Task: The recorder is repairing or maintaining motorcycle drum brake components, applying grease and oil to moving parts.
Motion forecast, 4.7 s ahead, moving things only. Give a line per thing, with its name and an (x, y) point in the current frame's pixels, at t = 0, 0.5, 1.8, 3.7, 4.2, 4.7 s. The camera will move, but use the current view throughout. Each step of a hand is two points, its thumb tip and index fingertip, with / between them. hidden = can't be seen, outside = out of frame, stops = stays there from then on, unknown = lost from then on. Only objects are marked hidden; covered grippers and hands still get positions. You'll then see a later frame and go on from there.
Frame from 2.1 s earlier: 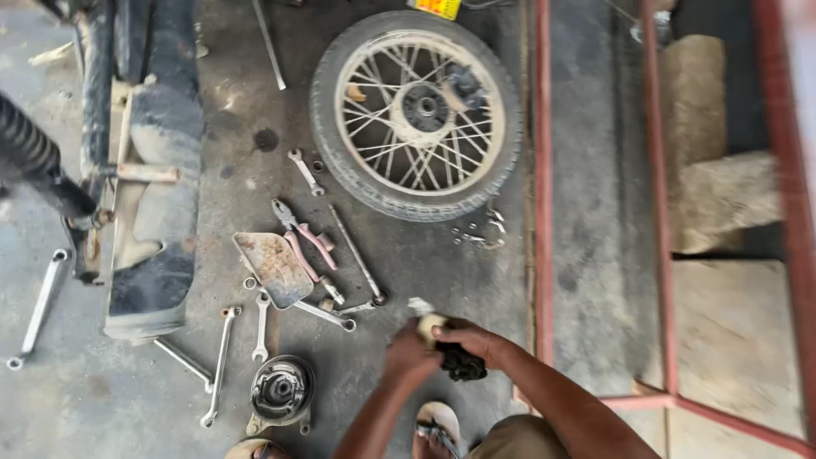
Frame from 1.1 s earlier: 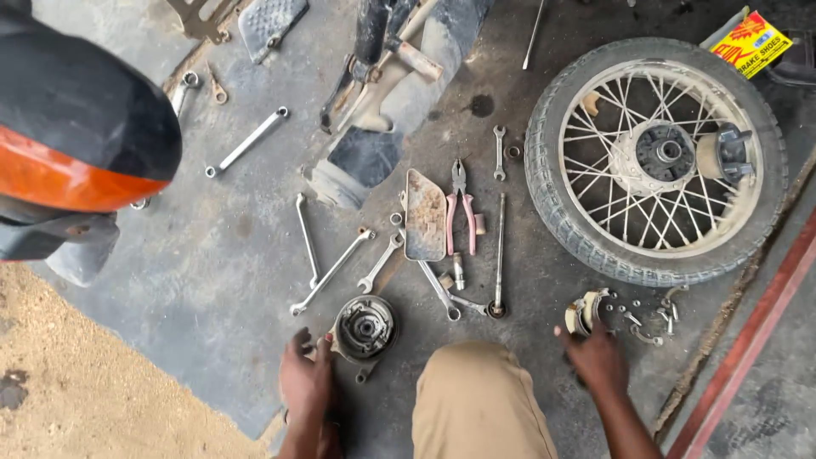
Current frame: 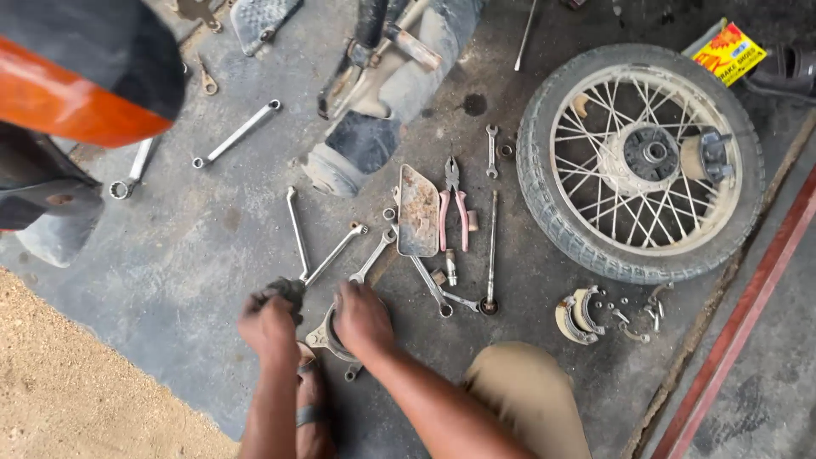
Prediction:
black cleaning rag: (281, 300) (262, 304) (404, 375) hidden hidden (384, 344)
round brake backing plate: (339, 334) (348, 330) (394, 305) (444, 352) (393, 337) (415, 337)
dark grey brake shoe pair: (354, 320) (348, 320) (404, 284) (508, 337) (508, 348) (508, 348)
left hand: (285, 295)/(284, 284) (306, 315)/(283, 286) (380, 356)/(376, 356) (381, 365)/(373, 362) (326, 344)/(330, 338) (357, 334)/(364, 334)
right hand: (331, 304)/(341, 296) (350, 343)/(363, 326) (403, 287)/(413, 267) (485, 358)/(481, 346) (492, 249)/(515, 188) (437, 346)/(441, 301)

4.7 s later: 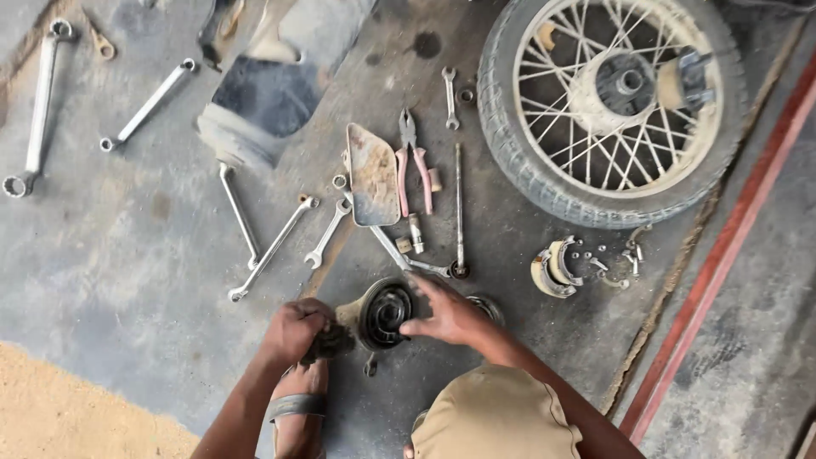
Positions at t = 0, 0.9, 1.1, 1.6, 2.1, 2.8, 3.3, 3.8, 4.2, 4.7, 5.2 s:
black cleaning rag: (329, 342) hidden hidden (330, 289) (248, 306) (490, 362) (549, 361) (549, 361) hidden hidden hidden
round brake backing plate: (386, 314) (409, 340) (400, 335) (374, 331) (398, 318) stops
dark grey brake shoe pair: (483, 310) (483, 310) (483, 310) (483, 310) (483, 310) (483, 310) (483, 318) (527, 216) (541, 86) (512, 87) (538, 93)
left hand: (318, 320)/(327, 319) (252, 328)/(253, 328) (286, 318)/(287, 321) (346, 289)/(344, 274) (254, 312)/(237, 305) (410, 334)/(400, 321) (435, 354)/(426, 340) (473, 237)/(472, 212) (504, 117)/(453, 120) (489, 119)/(451, 116) (496, 80)/(482, 99)
right hand: (403, 326)/(405, 276) (400, 330)/(397, 307) (400, 320)/(405, 303) (417, 329)/(419, 309) (549, 294)/(557, 280) (459, 384)/(474, 369) (490, 318)/(505, 298) (545, 236)/(543, 222) (520, 142)/(533, 128) (491, 145)/(527, 118) (531, 147)/(541, 109)

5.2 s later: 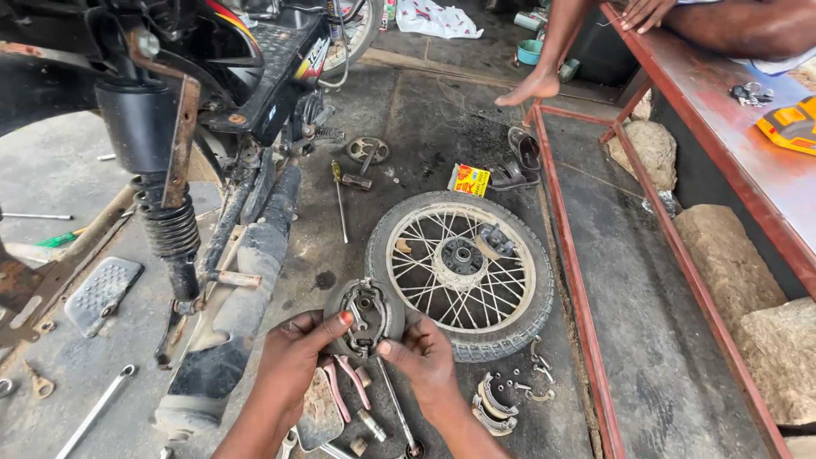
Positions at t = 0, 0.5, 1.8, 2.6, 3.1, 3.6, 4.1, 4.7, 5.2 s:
dark grey brake shoe pair: (365, 317) (379, 328) (376, 336) (364, 332) (358, 345) (351, 350) (336, 340) (333, 331) (355, 335)
left hand: (346, 317)/(346, 326) (348, 354)/(349, 320) (338, 326)/(354, 336) (358, 335)/(343, 321) (336, 337)/(342, 340) (321, 334)/(331, 336) (303, 332)/(312, 334) (287, 320)/(302, 322) (321, 329)/(326, 305)
right hand: (380, 341)/(383, 316) (385, 354)/(396, 324) (399, 331)/(398, 328) (366, 368)/(394, 315) (363, 374)/(374, 333) (365, 381)/(372, 345) (364, 363)/(372, 332) (360, 367)/(377, 337) (389, 345)/(393, 310)

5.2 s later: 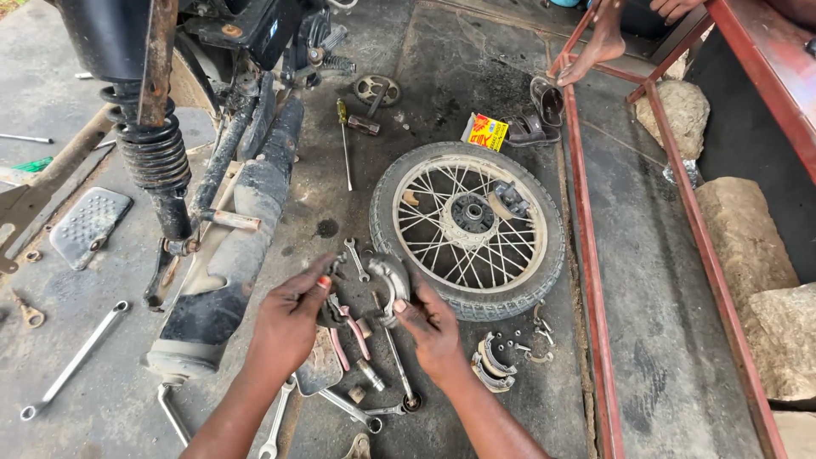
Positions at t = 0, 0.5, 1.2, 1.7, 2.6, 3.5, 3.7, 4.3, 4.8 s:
dark grey brake shoe pair: (363, 291) (373, 326) (365, 281) (366, 287) (355, 298) (348, 308) (356, 313) (352, 315) (348, 319)
left hand: (327, 282)/(333, 256) (381, 345)/(374, 335) (339, 282)/(340, 295) (343, 283)/(353, 303) (346, 302)/(339, 305) (311, 283)/(349, 291) (324, 289)/(352, 294) (316, 293)/(351, 301) (316, 304)/(341, 303)
right hand: (401, 303)/(405, 266) (376, 343)/(369, 308) (409, 302)/(408, 283) (387, 301)/(388, 287) (375, 310)/(380, 298) (381, 304)/(377, 295) (388, 305)/(386, 294) (383, 314)/(378, 309) (372, 322)/(381, 317)

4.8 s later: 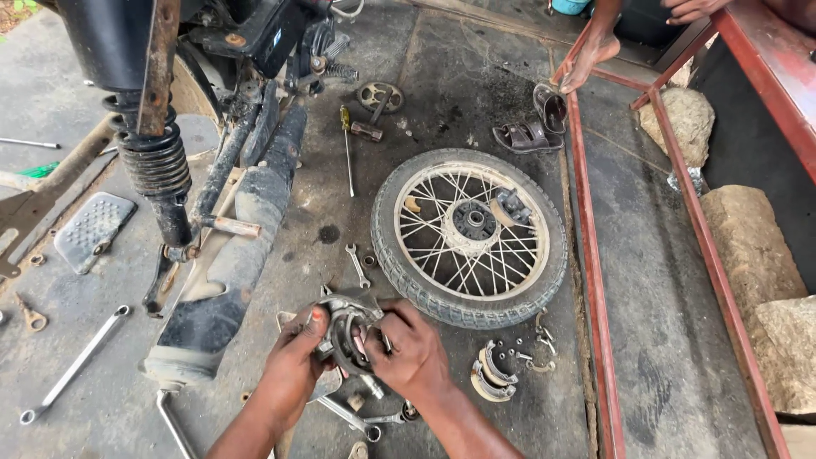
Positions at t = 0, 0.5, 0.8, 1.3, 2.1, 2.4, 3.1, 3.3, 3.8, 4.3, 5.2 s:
dark grey brake shoe pair: (348, 326) (363, 329) (365, 334) (358, 330) (349, 329) (351, 325) (348, 332) (346, 329) (371, 339) (368, 346) (349, 342)
left hand: (317, 311)/(342, 311) (330, 313)/(353, 310) (331, 313)/(356, 309) (325, 314)/(352, 312) (310, 304)/(349, 308) (320, 312)/(343, 304) (311, 309)/(349, 307) (308, 305)/(348, 304) (342, 318)/(369, 302) (368, 353)/(369, 312) (338, 315)/(351, 327)
right hand: (373, 330)/(382, 325) (385, 321)/(386, 306) (390, 327)/(392, 310) (388, 327)/(390, 314) (379, 328)/(381, 315) (385, 335)/(386, 330) (375, 320)/(371, 332) (379, 320)/(380, 326) (391, 320)/(405, 328) (413, 341)/(405, 334) (370, 334)/(367, 362)

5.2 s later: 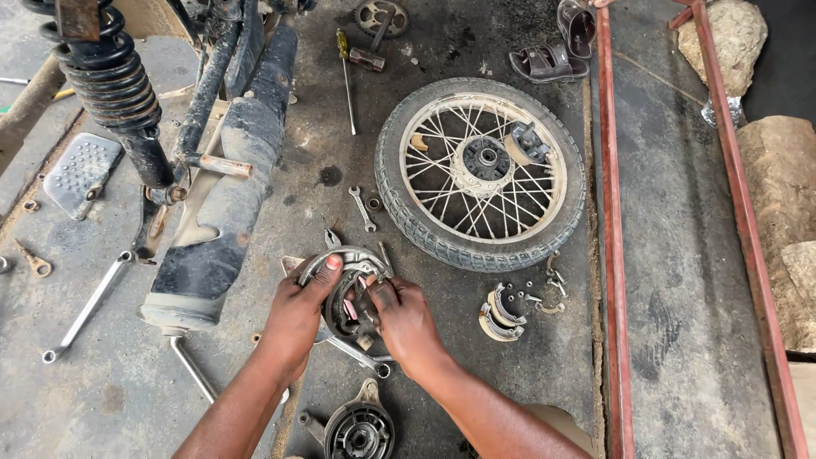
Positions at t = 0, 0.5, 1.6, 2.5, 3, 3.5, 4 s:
dark grey brake shoe pair: (348, 288) (331, 275) (324, 303) (320, 359) (314, 402) (311, 396) (274, 370)
small brake springs: hidden (384, 255) (492, 239) (424, 245) (456, 329) (442, 321) (450, 320)
left hand: (335, 261)/(350, 273) (312, 250)/(338, 262) (305, 270)/(320, 292) (329, 351)/(310, 355) (329, 395)/(305, 399) (324, 402)/(302, 381) (336, 372)/(318, 341)
right hand: (370, 280)/(368, 307) (388, 257)/(382, 268) (503, 238)/(491, 234) (424, 255)/(420, 257) (460, 336)/(467, 318) (446, 317)/(459, 300) (486, 375)/(478, 354)

